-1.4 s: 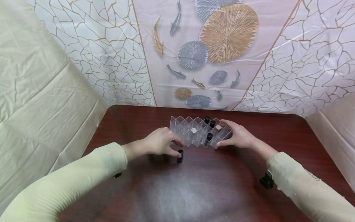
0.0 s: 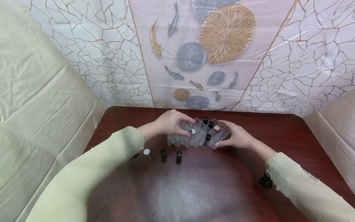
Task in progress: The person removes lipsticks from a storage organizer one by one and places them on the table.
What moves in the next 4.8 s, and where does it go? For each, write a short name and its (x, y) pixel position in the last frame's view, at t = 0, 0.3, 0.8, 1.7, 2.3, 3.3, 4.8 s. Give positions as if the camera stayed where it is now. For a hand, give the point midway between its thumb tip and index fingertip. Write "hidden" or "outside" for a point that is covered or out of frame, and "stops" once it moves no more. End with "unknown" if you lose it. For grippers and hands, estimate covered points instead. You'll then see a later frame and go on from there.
pink lipstick with white cap: (192, 133) (192, 133) (192, 133) (192, 133) (192, 132) (191, 127) (193, 153)
left hand: (196, 129) (196, 129) (197, 130) (197, 132) (197, 130) (196, 123) (199, 148)

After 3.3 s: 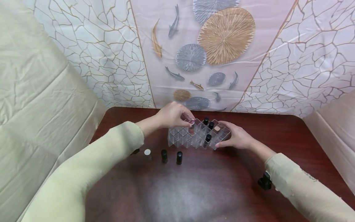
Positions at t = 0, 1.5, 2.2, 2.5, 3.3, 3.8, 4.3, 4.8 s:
pink lipstick with white cap: (191, 128) (193, 153) (195, 158) stops
left hand: (196, 123) (199, 148) (201, 154) (200, 155) (198, 155) (195, 144) (186, 132) (179, 127)

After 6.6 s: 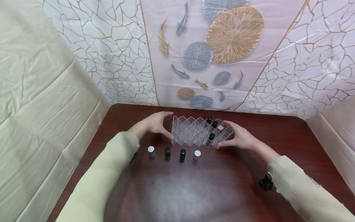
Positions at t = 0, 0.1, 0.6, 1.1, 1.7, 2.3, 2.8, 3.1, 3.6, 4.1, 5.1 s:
right hand: (224, 131) (224, 131) (224, 131) (224, 131) (224, 132) (226, 132) (229, 130) (228, 129) (229, 130) (229, 130) (219, 116)

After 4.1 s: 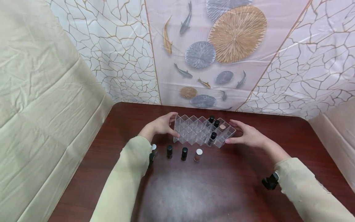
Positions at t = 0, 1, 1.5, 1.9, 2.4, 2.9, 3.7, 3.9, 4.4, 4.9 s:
black lipstick with metallic band: (211, 120) (211, 120) (211, 120) (211, 120) (211, 121) (213, 114) (215, 127) (216, 133) (214, 146) (212, 154)
right hand: (231, 130) (221, 116) (215, 115) (213, 115) (212, 116) (216, 106) (219, 120) (221, 127) (218, 141) (215, 149)

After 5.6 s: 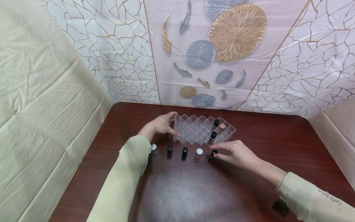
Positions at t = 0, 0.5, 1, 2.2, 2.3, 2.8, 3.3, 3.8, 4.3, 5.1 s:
black lipstick: (212, 138) (212, 138) (212, 138) (212, 138) (212, 138) (213, 137) (214, 134) (217, 129) (221, 135) (226, 150)
right hand: (215, 151) (216, 150) (218, 134) (216, 130) (215, 131) (216, 133) (217, 130) (221, 125) (226, 130) (231, 146)

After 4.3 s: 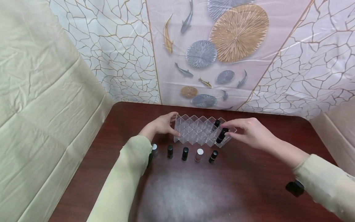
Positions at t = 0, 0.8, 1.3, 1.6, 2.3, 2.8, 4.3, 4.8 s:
black lipstick: (222, 136) (227, 151) (225, 157) stops
right hand: (227, 130) (232, 146) (229, 152) (229, 154) (230, 155) (229, 147) (218, 116) (217, 119)

